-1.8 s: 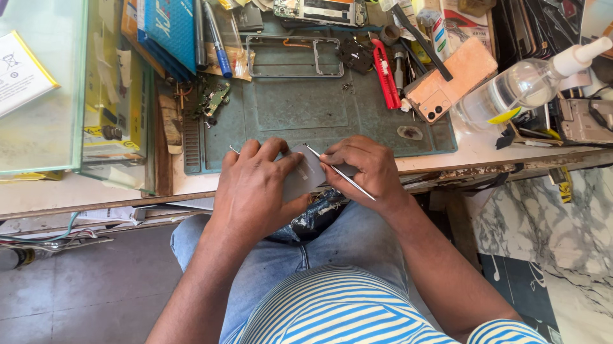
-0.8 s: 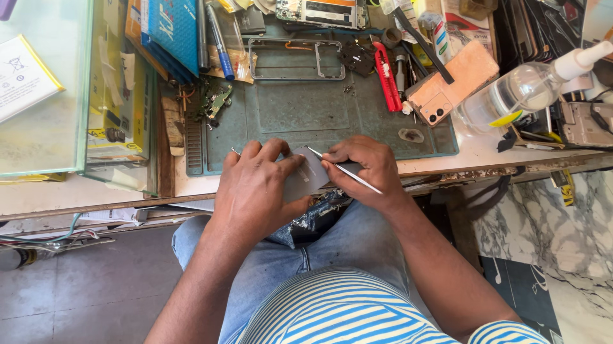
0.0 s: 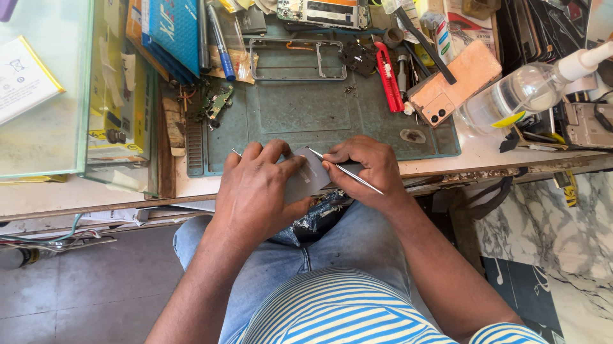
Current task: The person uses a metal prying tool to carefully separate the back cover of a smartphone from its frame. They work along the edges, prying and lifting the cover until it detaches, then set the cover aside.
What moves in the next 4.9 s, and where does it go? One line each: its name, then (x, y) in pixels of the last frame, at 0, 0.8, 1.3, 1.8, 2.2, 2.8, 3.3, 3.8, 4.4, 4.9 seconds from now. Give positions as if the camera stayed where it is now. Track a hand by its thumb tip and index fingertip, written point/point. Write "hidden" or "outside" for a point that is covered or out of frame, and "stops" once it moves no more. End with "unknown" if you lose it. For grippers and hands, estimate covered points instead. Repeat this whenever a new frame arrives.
grey phone back cover: (300, 176) (298, 176) (298, 175) (300, 175) (303, 182) (312, 196) (316, 202) (326, 198) (329, 203) (328, 204)
metal tweezers: (346, 171) (341, 171) (341, 171) (345, 170) (360, 150) (364, 169) (376, 171) (377, 176) (376, 178) (416, 163)
left hand: (306, 204)/(299, 161) (304, 203)/(298, 162) (302, 202)/(298, 162) (302, 200)/(299, 160) (308, 206)/(307, 157) (319, 227)/(322, 176) (319, 230)/(321, 180) (317, 219)/(331, 180) (319, 229)/(330, 187) (319, 231)/(331, 186)
right hand: (325, 165)/(331, 160) (323, 166)/(327, 159) (323, 166)/(329, 159) (324, 165)/(330, 159) (334, 147)/(330, 134) (330, 142)/(344, 157) (351, 164)/(341, 157) (346, 171)/(352, 162) (349, 173)/(349, 164) (388, 155)/(384, 156)

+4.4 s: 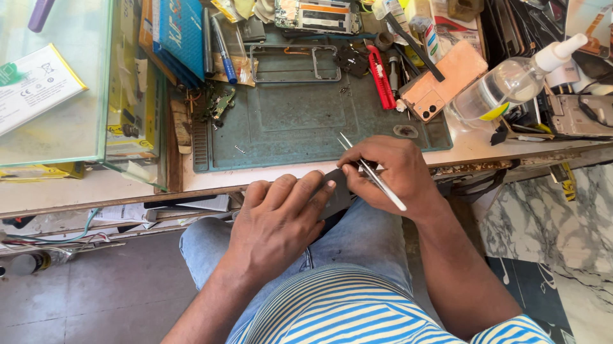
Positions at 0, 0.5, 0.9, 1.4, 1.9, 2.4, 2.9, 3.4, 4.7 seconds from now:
grey phone back cover: (328, 198) (327, 199) (318, 194) (321, 196) (316, 193) (311, 191) (318, 193) (325, 194) (298, 183)
metal tweezers: (372, 173) (409, 157) (380, 169) (368, 173) (369, 176) (378, 172) (362, 178) (365, 178) (386, 144)
left hand: (319, 224)/(328, 183) (319, 226)/(329, 182) (317, 224)/(321, 175) (314, 224)/(322, 178) (314, 223)/(318, 174) (310, 219)/(313, 171) (315, 224)/(319, 176) (316, 229)/(323, 183) (308, 210)/(295, 153)
right hand: (346, 169)/(346, 161) (382, 151)/(379, 153) (354, 168)/(349, 161) (347, 167)/(352, 161) (342, 173)/(341, 166) (353, 165)/(355, 161) (343, 169)/(349, 162) (342, 173)/(346, 164) (383, 140)/(379, 125)

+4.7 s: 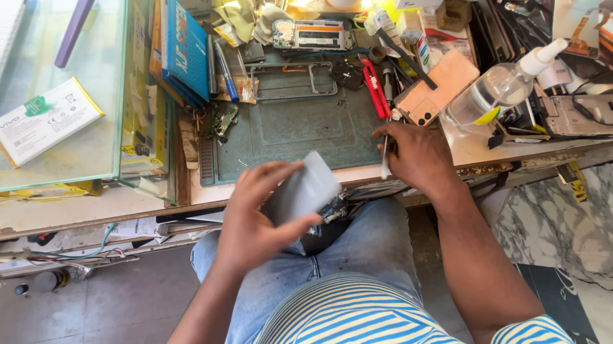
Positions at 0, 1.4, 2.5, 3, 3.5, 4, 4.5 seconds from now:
grey phone back cover: (299, 194) (336, 165) (332, 71) (294, 75) stops
metal tweezers: (386, 153) (376, 129) stops
disassembled phone chassis: (312, 34) (312, 34) (312, 34) (312, 34) (312, 34) (313, 36) (312, 6)
left hand: (309, 219)/(295, 165) (301, 201)/(301, 207) (254, 221)/(284, 220) (231, 230)/(258, 222) (265, 247)/(275, 241) (267, 257)/(274, 253) (268, 253)/(275, 247)
right hand: (383, 149)/(378, 135) (376, 166)/(376, 158) (354, 59)/(354, 56) (297, 52)/(298, 46) (305, 38)/(304, 25) (311, 66)/(295, 14) (315, 44)/outside

